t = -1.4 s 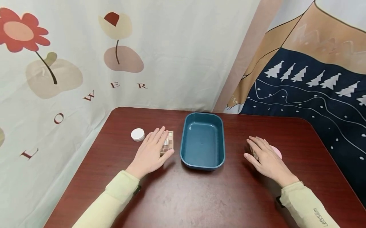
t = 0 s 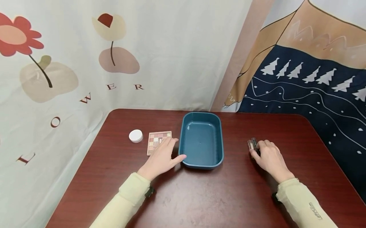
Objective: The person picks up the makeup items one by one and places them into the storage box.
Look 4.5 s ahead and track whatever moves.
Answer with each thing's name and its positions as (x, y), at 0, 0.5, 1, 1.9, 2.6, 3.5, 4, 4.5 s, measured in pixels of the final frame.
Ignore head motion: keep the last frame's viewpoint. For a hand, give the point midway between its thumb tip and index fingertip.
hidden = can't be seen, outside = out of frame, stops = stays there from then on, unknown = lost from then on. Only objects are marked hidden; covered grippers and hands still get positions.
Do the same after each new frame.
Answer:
gold lipstick with clear cap: (250, 146) (250, 146) (251, 146) (249, 144) (243, 139) (227, 137) (224, 137) (220, 139)
left hand: (176, 148) (177, 151) (175, 155) stops
right hand: (251, 150) (250, 151) (249, 152) (249, 151) (243, 145) (226, 142) (222, 143) (218, 144)

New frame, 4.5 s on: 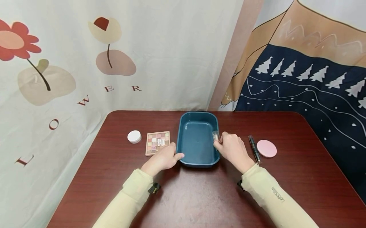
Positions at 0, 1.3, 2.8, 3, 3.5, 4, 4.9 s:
gold lipstick with clear cap: (216, 137) (209, 146) (208, 153) stops
black makeup stick: (254, 149) (254, 149) (254, 149) (254, 149) (254, 149) (254, 149) (244, 144)
right hand: (215, 143) (209, 152) (210, 144) (216, 142) (237, 146) (246, 150) (252, 157)

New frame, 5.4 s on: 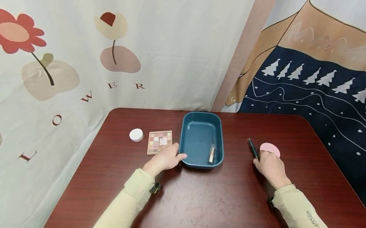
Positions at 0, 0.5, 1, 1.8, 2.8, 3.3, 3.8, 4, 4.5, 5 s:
black makeup stick: (253, 150) (252, 148) (252, 145) (242, 138) (224, 136) (216, 138) (212, 141) (211, 142) (207, 146) (206, 144)
right hand: (255, 162) (253, 160) (252, 157) (241, 151) (223, 147) (215, 148) (212, 150) (211, 152) (208, 154) (205, 156)

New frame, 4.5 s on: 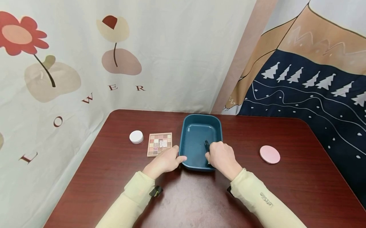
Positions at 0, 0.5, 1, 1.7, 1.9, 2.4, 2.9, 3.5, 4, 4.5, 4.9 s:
black makeup stick: (207, 148) (206, 146) (204, 145) (203, 154) stops
right hand: (208, 156) (205, 158) (203, 159) (207, 153) (210, 150) (219, 143) (234, 140) (246, 141) (255, 143) (258, 146) (260, 149)

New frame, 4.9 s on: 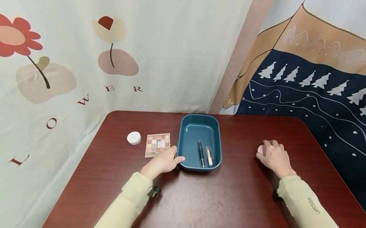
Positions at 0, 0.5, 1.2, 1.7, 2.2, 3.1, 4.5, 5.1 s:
round pink compact: (262, 151) (264, 151) (258, 150) (249, 147) (242, 145) (229, 144) (199, 152) (193, 155)
right hand: (258, 149) (258, 149) (253, 148) (245, 144) (237, 142) (222, 141) (191, 152) (186, 155)

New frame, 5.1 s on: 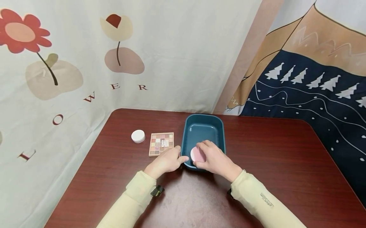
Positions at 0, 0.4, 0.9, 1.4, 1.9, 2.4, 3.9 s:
right hand: (190, 155) (188, 156) (187, 158) (189, 157) (199, 151) (212, 150) (221, 160)

